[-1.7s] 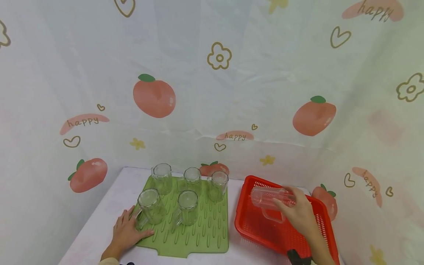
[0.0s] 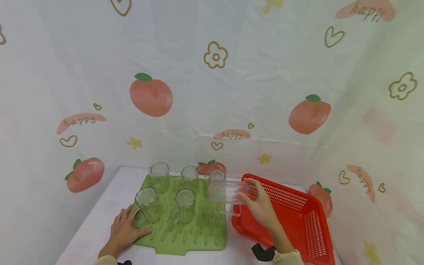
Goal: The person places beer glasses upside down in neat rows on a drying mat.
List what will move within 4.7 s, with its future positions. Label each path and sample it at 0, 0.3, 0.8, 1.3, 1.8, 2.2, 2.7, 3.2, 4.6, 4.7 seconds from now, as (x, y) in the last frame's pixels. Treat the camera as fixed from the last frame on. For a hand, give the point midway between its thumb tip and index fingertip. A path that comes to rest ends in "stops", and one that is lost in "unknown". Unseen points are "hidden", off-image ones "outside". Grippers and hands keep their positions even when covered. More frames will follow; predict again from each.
clear glass beer mug: (229, 193) (225, 192) (219, 191) (214, 191) (210, 191) (206, 192) (204, 193) (203, 192) (206, 192) (207, 193)
left hand: (141, 221) (139, 220) (136, 215) (132, 209) (143, 190) (162, 183) (184, 183) (192, 186) (200, 187) (201, 187)
right hand: (239, 189) (235, 189) (229, 187) (224, 187) (221, 188) (217, 189) stops

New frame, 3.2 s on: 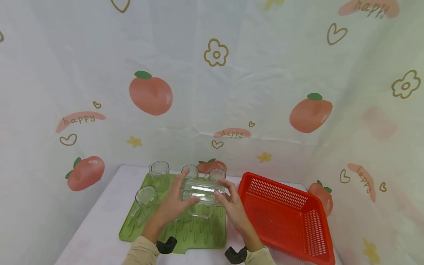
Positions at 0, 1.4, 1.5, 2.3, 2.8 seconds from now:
clear glass beer mug: (203, 191) (207, 191) (207, 192) (209, 196) (211, 199)
left hand: (192, 185) (200, 186) (201, 186) (211, 191) (220, 199)
right hand: (215, 189) (216, 188) (217, 188) (230, 183) (233, 178)

